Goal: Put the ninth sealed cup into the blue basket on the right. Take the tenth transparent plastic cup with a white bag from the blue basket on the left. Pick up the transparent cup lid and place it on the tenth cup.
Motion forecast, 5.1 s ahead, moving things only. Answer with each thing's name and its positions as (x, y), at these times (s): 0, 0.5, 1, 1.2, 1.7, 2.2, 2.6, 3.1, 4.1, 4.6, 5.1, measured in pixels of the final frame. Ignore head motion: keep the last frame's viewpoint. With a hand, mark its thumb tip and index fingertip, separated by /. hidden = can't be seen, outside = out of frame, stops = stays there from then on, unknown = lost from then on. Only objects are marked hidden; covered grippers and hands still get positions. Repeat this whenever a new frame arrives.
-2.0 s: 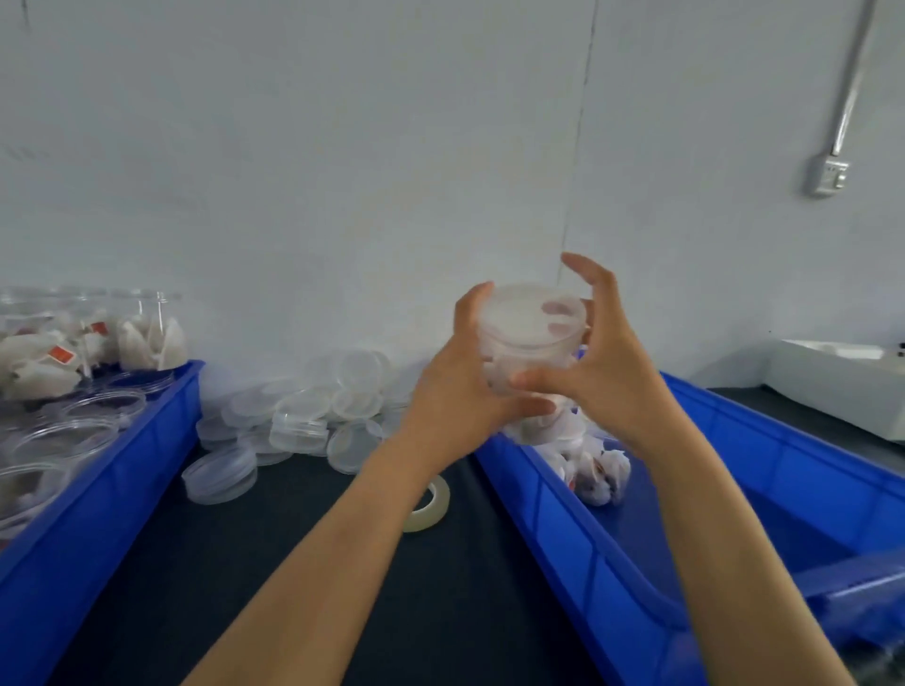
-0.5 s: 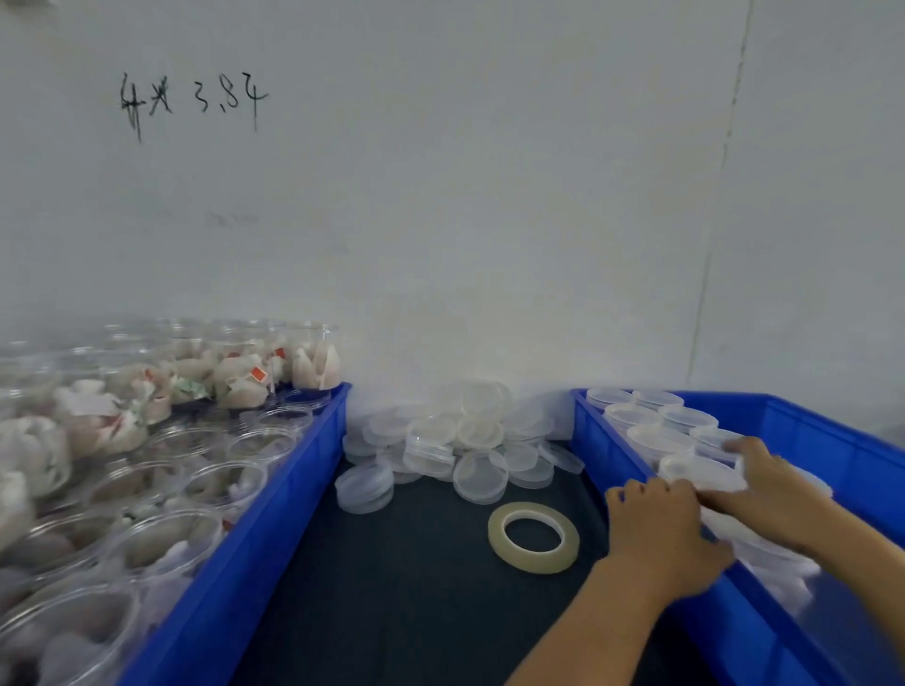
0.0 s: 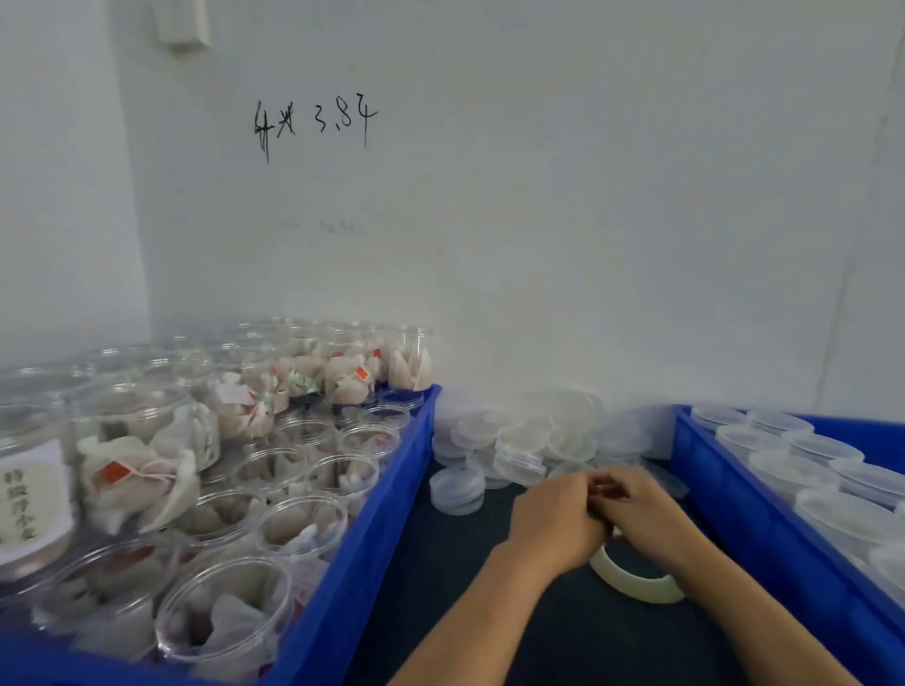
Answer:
clear plastic cup with white bags and red tag: (348, 371) (348, 371) (348, 371) (346, 363) (356, 360) (512, 368) (526, 495) (534, 516) stops
translucent round cup lid: hidden hidden hidden hidden hidden hidden (575, 480) (575, 480) (567, 489) (574, 462) (604, 503)
left hand: (608, 512)/(613, 480) (404, 392)/(408, 394) (346, 388)/(330, 386) (346, 387)/(325, 379) (360, 378)/(335, 345) (513, 377)/(484, 367) (565, 508)/(500, 484) (576, 550)/(511, 503) (575, 561)/(514, 506) (572, 556)/(514, 501) (578, 559)/(527, 485)
right hand: (589, 504)/(576, 496) (415, 390)/(408, 378) (380, 390)/(372, 381) (365, 382)/(371, 370) (366, 374)/(374, 356) (497, 378)/(538, 370) (514, 528)/(546, 495) (579, 517)/(571, 509) (549, 501)/(571, 448) (576, 475)/(577, 468) (618, 475)/(585, 469)

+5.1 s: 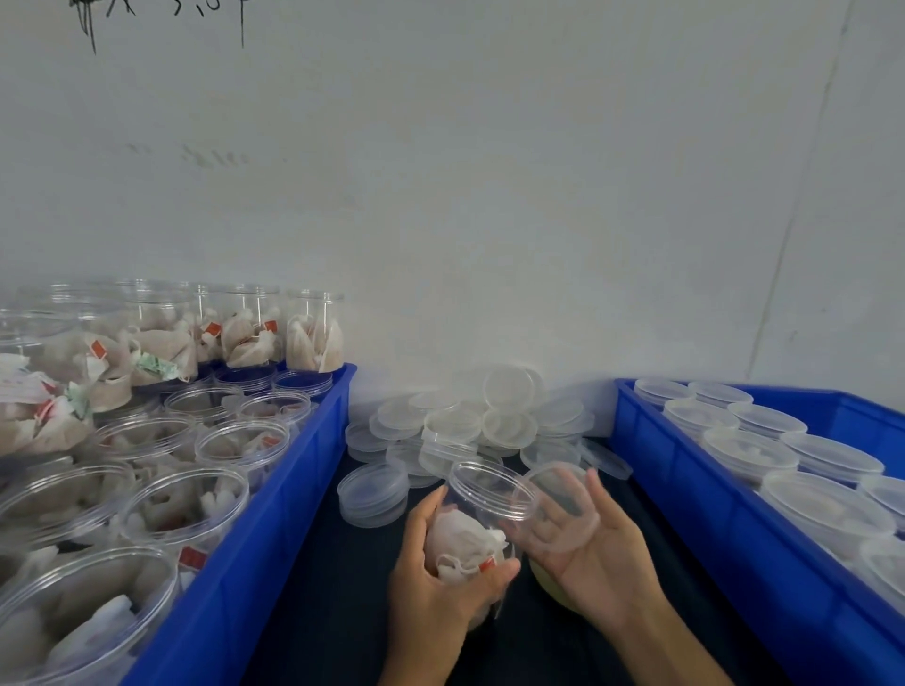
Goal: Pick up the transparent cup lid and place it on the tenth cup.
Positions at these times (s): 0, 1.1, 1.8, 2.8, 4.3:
clear plastic cup with white bags and red tag: (475, 526) (505, 555) (496, 548) (479, 583) (484, 550)
translucent round cup lid: (557, 508) (577, 524) (566, 529) (555, 567) (556, 546)
left hand: (527, 588)/(461, 492) (526, 598)/(439, 482) (497, 540)/(486, 523) (478, 517)/(515, 593) (475, 522)/(468, 511)
right hand: (573, 471)/(532, 464) (531, 526)/(554, 464) (562, 519)/(552, 460) (537, 554)/(508, 486) (540, 496)/(529, 458)

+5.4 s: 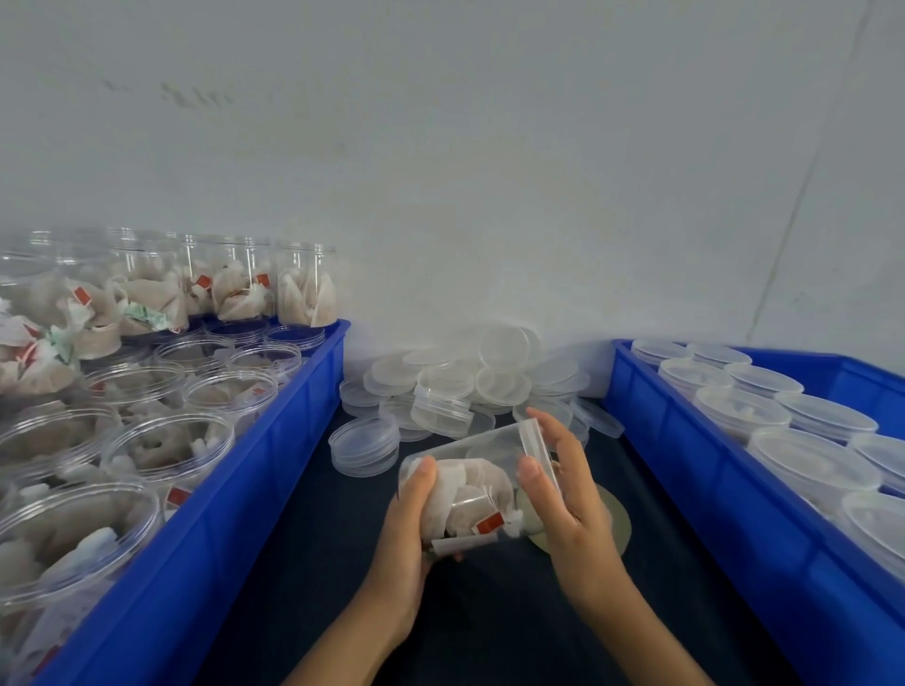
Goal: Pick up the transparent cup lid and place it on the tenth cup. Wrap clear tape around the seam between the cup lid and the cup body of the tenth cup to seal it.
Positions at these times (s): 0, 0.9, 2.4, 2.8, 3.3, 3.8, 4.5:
clear plastic cup with white bags and red tag: (472, 491) (483, 495) (451, 490) (442, 492) stops
translucent round cup lid: (539, 464) (497, 445) (446, 439) stops
roll of clear yellowish tape: (583, 521) (583, 521) (582, 502) (539, 510) (551, 516) (555, 512) (563, 523)
left hand: (439, 447)/(480, 471) (521, 543)/(464, 445) (491, 492)/(473, 439) (562, 545)/(519, 447) (584, 574)/(549, 493) (564, 618)/(563, 525) (540, 524)/(531, 508)
right hand: (517, 464)/(522, 409) (497, 477)/(519, 402) (637, 421)/(565, 420) (540, 493)/(501, 466) (548, 504)/(560, 422) (588, 475)/(541, 518) (507, 556)/(509, 532)

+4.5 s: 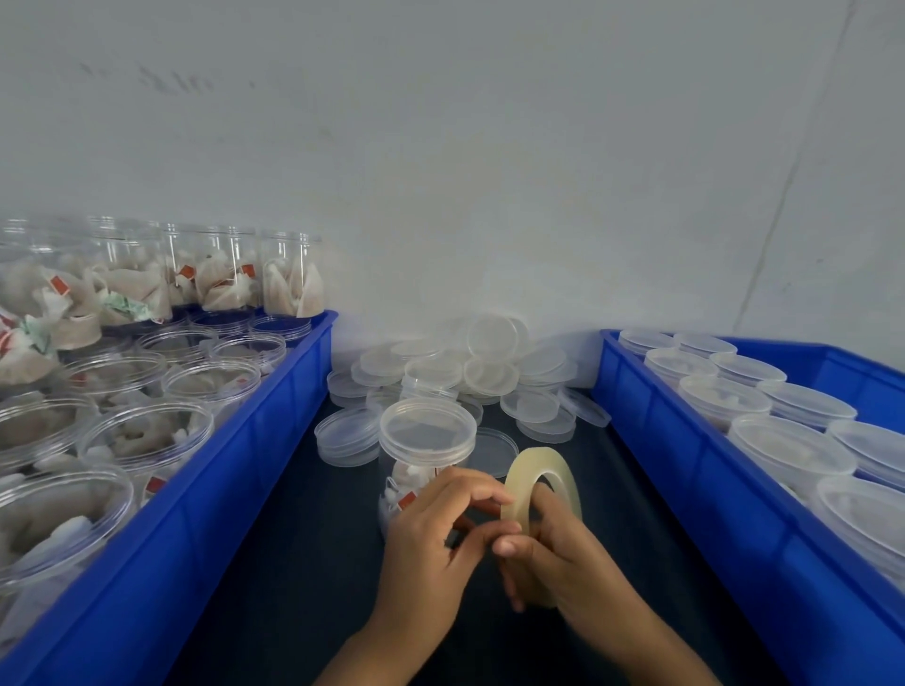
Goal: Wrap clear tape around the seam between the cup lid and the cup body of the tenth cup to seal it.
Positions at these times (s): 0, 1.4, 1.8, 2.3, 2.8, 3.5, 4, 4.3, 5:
clear plastic cup with white bags and red tag: (420, 474) (420, 474) (420, 474) (420, 474) (420, 474) (446, 516) (451, 527) stops
translucent round cup lid: (427, 429) (427, 429) (427, 429) (427, 429) (427, 429) (446, 434) (452, 441) stops
roll of clear yellowish tape: (542, 509) (534, 541) (543, 546) (539, 530) (537, 502) (550, 500) (549, 487) (538, 475) (533, 486)
left hand: (518, 510)/(510, 495) (486, 498)/(486, 512) (494, 499)/(487, 506) (491, 491)/(488, 473) (494, 494)/(477, 463) (474, 501)/(425, 406) (479, 500)/(439, 420) (466, 485)/(449, 425) (467, 460)/(469, 472)
right hand: (485, 542)/(490, 519) (480, 553)/(482, 529) (487, 547)/(508, 508) (504, 513)/(480, 514) (516, 504)/(508, 528) (531, 488)/(530, 514) (525, 461)/(531, 486) (500, 447)/(519, 475) (494, 453)/(492, 473)

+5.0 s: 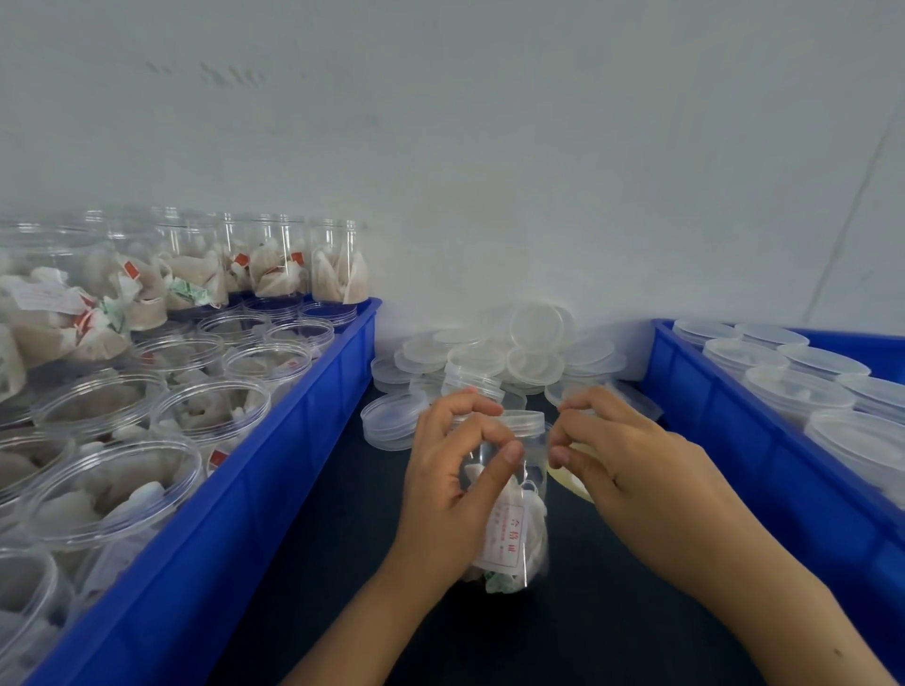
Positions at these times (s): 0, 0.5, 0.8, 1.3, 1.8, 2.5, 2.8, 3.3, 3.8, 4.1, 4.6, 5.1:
clear plastic cup with white bags and red tag: (508, 509) (504, 508) (503, 506) (507, 508) (509, 508) (499, 510) (496, 510) (501, 515) (497, 523) (495, 525) (485, 531) (491, 524)
translucent round cup lid: (508, 423) (505, 420) (505, 421) (510, 424) (511, 425) (501, 424) (499, 426) (498, 432) (498, 436) (502, 441) (499, 443) (517, 441)
roll of clear yellowish tape: (591, 474) (608, 519) (638, 526) (618, 463) (615, 486) (611, 496) (613, 497) (606, 499) (603, 509) (595, 506) (579, 498) (600, 514)
left hand: (523, 444)/(523, 457) (512, 443)/(511, 459) (516, 440)/(509, 453) (493, 429)/(500, 444) (489, 430)/(493, 442) (489, 430)/(460, 437) (480, 426)/(459, 411) (526, 453)/(483, 410) (536, 466)/(491, 420) (528, 479)/(491, 427) (509, 484)/(481, 417) (480, 410)/(494, 417)
right hand: (550, 438)/(547, 458) (554, 479)/(538, 499) (569, 459)/(556, 488) (554, 410)/(592, 458) (548, 424)/(586, 473) (549, 429)/(566, 462) (555, 430)/(557, 460) (549, 440)/(580, 483) (542, 444)/(559, 483) (527, 454)/(557, 476) (533, 461)/(496, 389) (543, 466)/(503, 413)

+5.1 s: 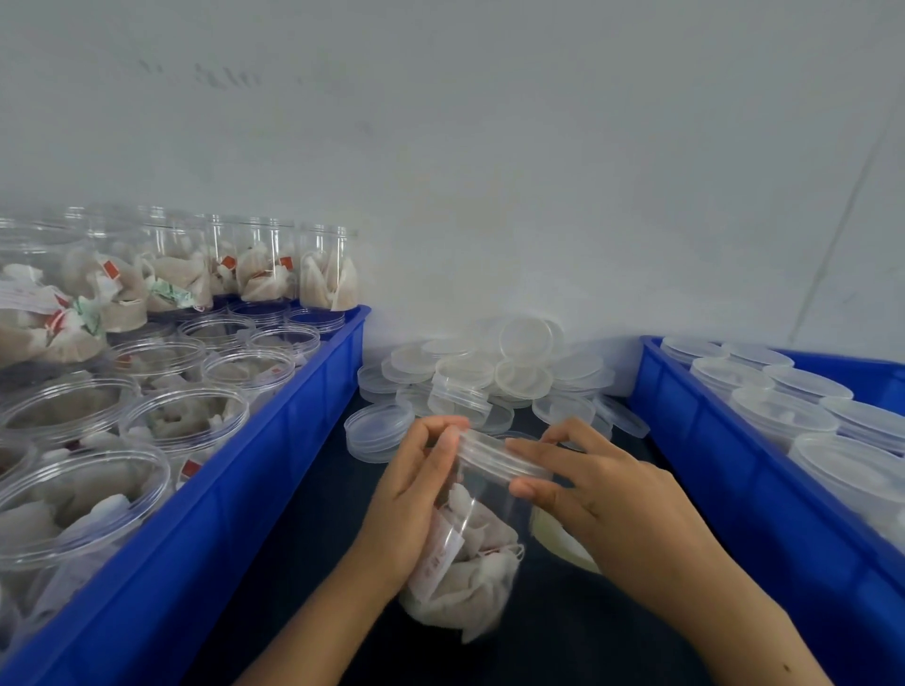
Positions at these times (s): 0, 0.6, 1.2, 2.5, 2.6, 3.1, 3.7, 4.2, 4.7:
clear plastic cup with white bags and red tag: (471, 545) (472, 538) (447, 523) (450, 541) (451, 543) (453, 531) (456, 533) (456, 533) (446, 529)
translucent round cup lid: (501, 458) (493, 456) (457, 440) (466, 452) (470, 453) (479, 450) (476, 451) (475, 450) (464, 444)
roll of clear yellowish tape: (583, 537) (568, 523) (570, 560) (554, 497) (552, 495) (561, 513) (555, 510) (551, 504) (583, 456)
left hand: (463, 426)/(479, 433) (538, 503)/(483, 423) (497, 478)/(445, 412) (476, 491)/(458, 429) (477, 486)/(461, 434) (421, 426)/(456, 412) (497, 459)/(469, 432) (518, 483)/(464, 430) (496, 471)/(465, 432)
right hand: (526, 487)/(488, 429) (487, 540)/(493, 436) (529, 488)/(505, 438) (538, 472)/(514, 424) (535, 475)/(511, 427) (529, 470)/(506, 429) (526, 477)/(496, 429) (525, 479)/(495, 425) (536, 453)/(526, 421)

